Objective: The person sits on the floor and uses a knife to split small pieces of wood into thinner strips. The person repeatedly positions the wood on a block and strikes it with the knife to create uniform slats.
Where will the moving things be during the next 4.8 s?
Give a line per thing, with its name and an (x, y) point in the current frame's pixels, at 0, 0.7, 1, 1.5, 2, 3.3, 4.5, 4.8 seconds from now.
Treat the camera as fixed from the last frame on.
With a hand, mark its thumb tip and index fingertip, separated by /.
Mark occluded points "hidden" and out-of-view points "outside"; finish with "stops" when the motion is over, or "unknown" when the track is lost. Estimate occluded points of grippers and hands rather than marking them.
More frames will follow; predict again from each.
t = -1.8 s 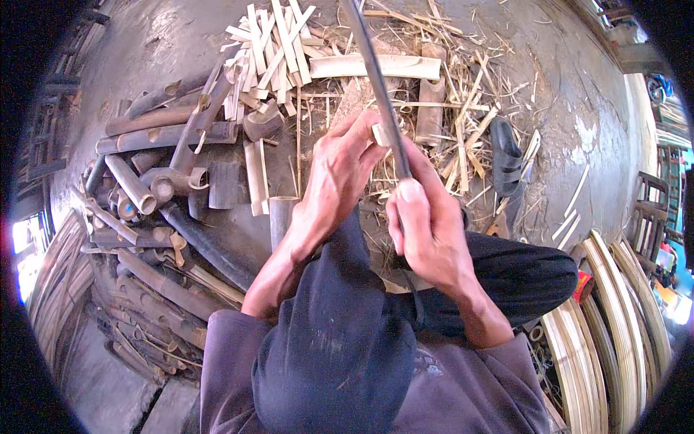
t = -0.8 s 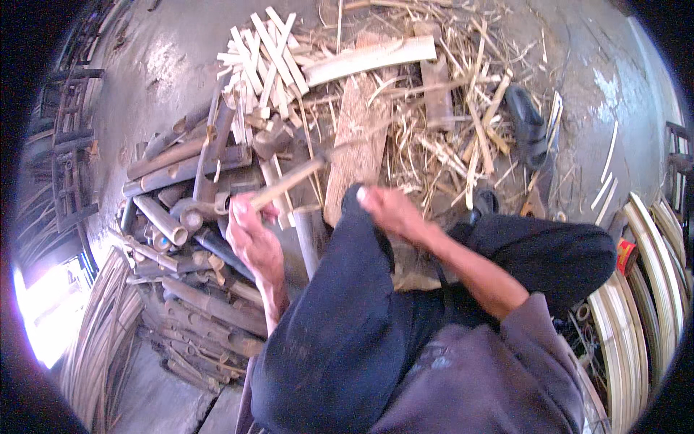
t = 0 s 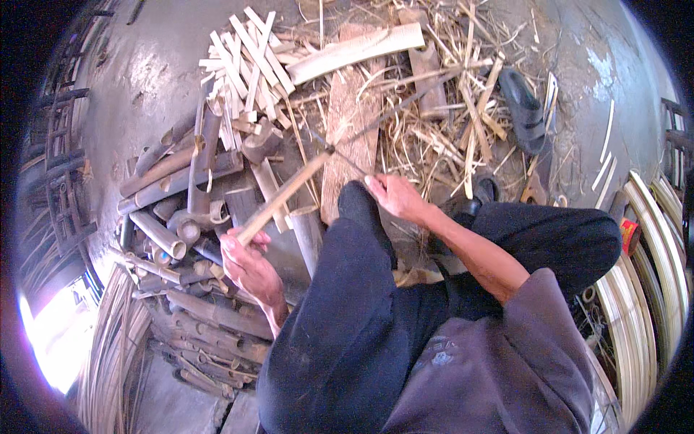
large knife with black handle: (352, 165) (365, 165) (364, 125) (358, 128) (357, 130) (335, 119) (334, 117) (356, 128)
bamboo slat: (285, 193) (275, 189) (282, 154) (348, 141) (358, 143) (354, 135) (350, 135) (365, 126)
left hand: (220, 238)/(247, 230) (207, 233)/(221, 204) (275, 148)/(270, 130) (363, 150)/(351, 136) (369, 153)/(362, 138) (363, 146)/(356, 119) (316, 163)/(295, 137) (338, 138)/(291, 97)
right hand: (361, 186)/(368, 193) (384, 182)/(392, 186) (387, 169)/(383, 143) (402, 172)/(385, 207) (406, 172)/(391, 215) (380, 194)/(364, 143) (374, 164)/(367, 141) (389, 150)/(379, 157)

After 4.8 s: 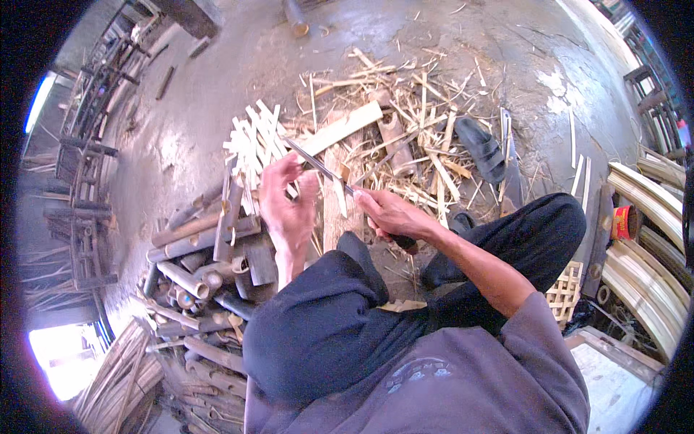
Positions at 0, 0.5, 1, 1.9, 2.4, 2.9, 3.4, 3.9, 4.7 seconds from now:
large knife with black handle: (337, 181) (373, 158) (399, 169) (370, 200) (372, 213) (380, 224) (357, 193) (317, 237) (350, 217)
bamboo slat: (343, 179) (373, 144) (399, 139) (355, 143) (336, 165) (303, 178) (276, 203) (290, 225) (289, 225)
pale flat bamboo strip: hidden hidden hidden (340, 165) (323, 177) (309, 203) (296, 233) stops
left hand: (317, 171)/(294, 155) (385, 138)/(376, 133) (404, 146)/(389, 148) (372, 141)/(367, 143) (337, 141)/(336, 145) (283, 155)/(286, 163) (232, 212)/(242, 211) (258, 238)/(278, 238) (261, 233)/(279, 232)
right hand: (358, 191)/(357, 202) (383, 182)/(384, 180) (401, 183)/(406, 180) (380, 218)/(382, 217) (390, 230)/(395, 228) (398, 237)/(399, 230) (386, 228)/(380, 205) (338, 248)/(346, 244) (357, 232)/(365, 234)

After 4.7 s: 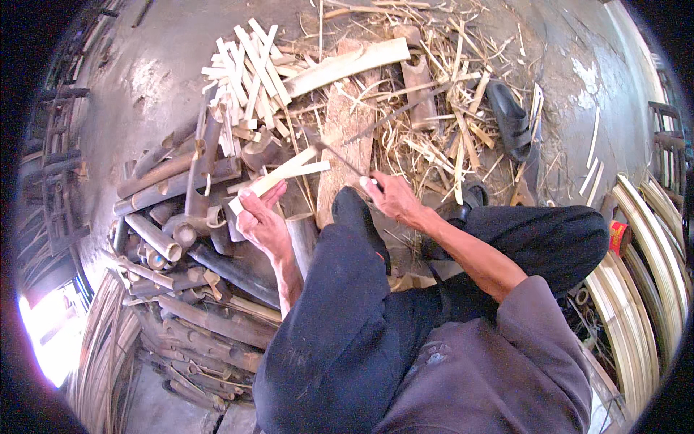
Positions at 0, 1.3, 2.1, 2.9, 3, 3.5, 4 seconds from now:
large knife with black handle: (350, 166) (373, 155) (335, 139) (417, 130) (415, 140) (372, 176) (396, 165)
bamboo slat: (276, 177) (274, 153) (309, 150) (225, 107) hidden hidden hidden
pale flat bamboo strip: (293, 173) (293, 173) (293, 173) (293, 173) (293, 173) (272, 193) (265, 186)
left hand: (241, 190)/(263, 183) (299, 143)/(294, 131) (319, 192)/(324, 173) (243, 114)/(245, 120) (259, 141)/(252, 144) (263, 186)/(256, 190) (237, 189)/(243, 172)
right hand: (359, 186)/(365, 187) (385, 175)/(397, 175) (384, 152)/(389, 143) (434, 161)/(440, 165) (432, 171)/(439, 173) (396, 204)/(406, 205) (395, 185)/(411, 186)

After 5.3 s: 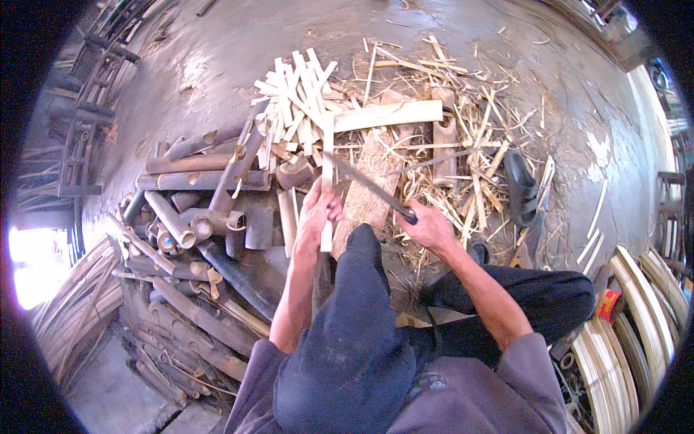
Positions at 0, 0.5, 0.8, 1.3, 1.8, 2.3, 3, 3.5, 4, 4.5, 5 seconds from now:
large knife with black handle: (376, 190) (420, 160) (413, 181) (385, 191) (356, 187) (402, 150) (390, 175) (392, 177) (392, 178) (385, 162) (377, 158)
pale flat bamboo strip: (327, 182) (345, 186) (300, 160) (299, 183) (326, 182) (333, 172) (368, 192) (373, 191) (377, 190) (380, 184) (375, 176)
left hand: (332, 188)/(333, 177) (339, 235)/(347, 225) (317, 161)/(325, 155) (247, 159)/(258, 153) (270, 175)/(286, 185) (343, 168)/(360, 164) (372, 179)/(384, 186) (375, 177)/(387, 181) (376, 178)/(389, 184) (378, 175)/(390, 184) (369, 172)/(390, 180)
right hand: (395, 219)/(407, 216) (432, 170)/(441, 172) (415, 205)/(427, 209) (399, 227)/(410, 221) (372, 224)/(383, 214) (409, 220)/(414, 168) (415, 204)/(400, 239) (416, 206)/(403, 239) (413, 208)/(387, 213) (405, 215)/(396, 182) (400, 214)/(390, 179)

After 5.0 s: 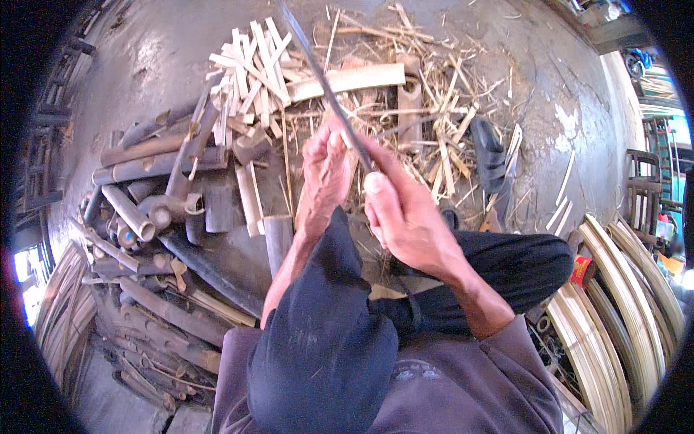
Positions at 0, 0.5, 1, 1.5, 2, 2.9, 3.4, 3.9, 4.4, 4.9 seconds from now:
large knife with black handle: (345, 122) (350, 109) (322, 126) (349, 137) (390, 124) (368, 132) (358, 151) (357, 159) (345, 174) (366, 151)
pale flat bamboo strip: (346, 139) (355, 134) (331, 138) (349, 119) (395, 106) (366, 107) (362, 107) (358, 105) (335, 122) (304, 128)
thin bamboo offcut: hidden hidden hidden hidden hidden (387, 93) (381, 93) (379, 91) (354, 99) (350, 80)
left hand: (335, 139)/(356, 146) (345, 128)/(359, 138) (243, 170)/(253, 144) (364, 115)/(348, 100) (400, 91)/(399, 81) (366, 85)/(365, 71) (375, 83)/(363, 62) (393, 102)/(386, 103) (370, 110)/(358, 111) (300, 97)/(296, 84)
right hand: (372, 181)/(359, 144) (379, 165)/(366, 122) (353, 173)/(340, 150) (354, 156)/(351, 139) (388, 147)/(387, 132) (374, 162)/(365, 153) (362, 178)/(357, 178) (365, 187)/(361, 184) (361, 198)/(361, 195) (382, 180)/(385, 164)

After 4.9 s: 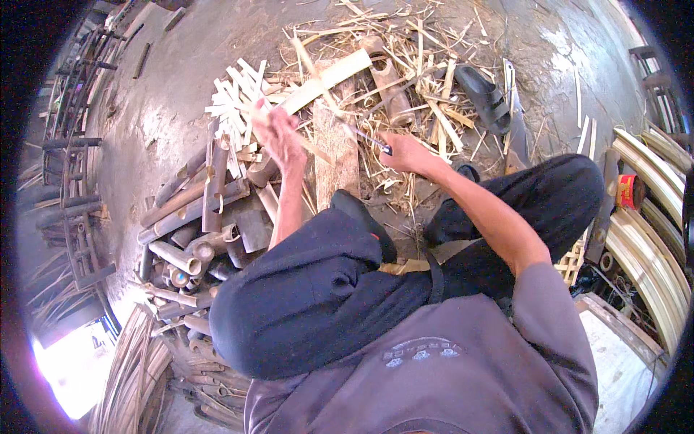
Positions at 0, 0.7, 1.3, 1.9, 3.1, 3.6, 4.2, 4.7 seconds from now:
large knife with black handle: (363, 135) (327, 199) (356, 179) (366, 152) (360, 156) (312, 188) (368, 169) (368, 150)
pale flat bamboo strip: (291, 132) (286, 199) (290, 204) (318, 185) (296, 183) (301, 173) (294, 176) (288, 177)
thin bamboo offcut: (317, 78) (334, 51) stops
left hand: (276, 109)/(271, 100) (265, 205)/(274, 201) (271, 201)/(276, 196) (312, 186)/(324, 184) (265, 203)/(283, 196) (270, 194)/(282, 187) (270, 192)/(280, 186) (249, 202)/(260, 191)
right hand: (387, 156)/(387, 141) (352, 214)/(356, 208) (373, 199)/(376, 193) (391, 180)/(397, 173) (379, 184)/(384, 179) (352, 201)/(353, 191) (387, 179)/(393, 177) (384, 168)/(389, 156)

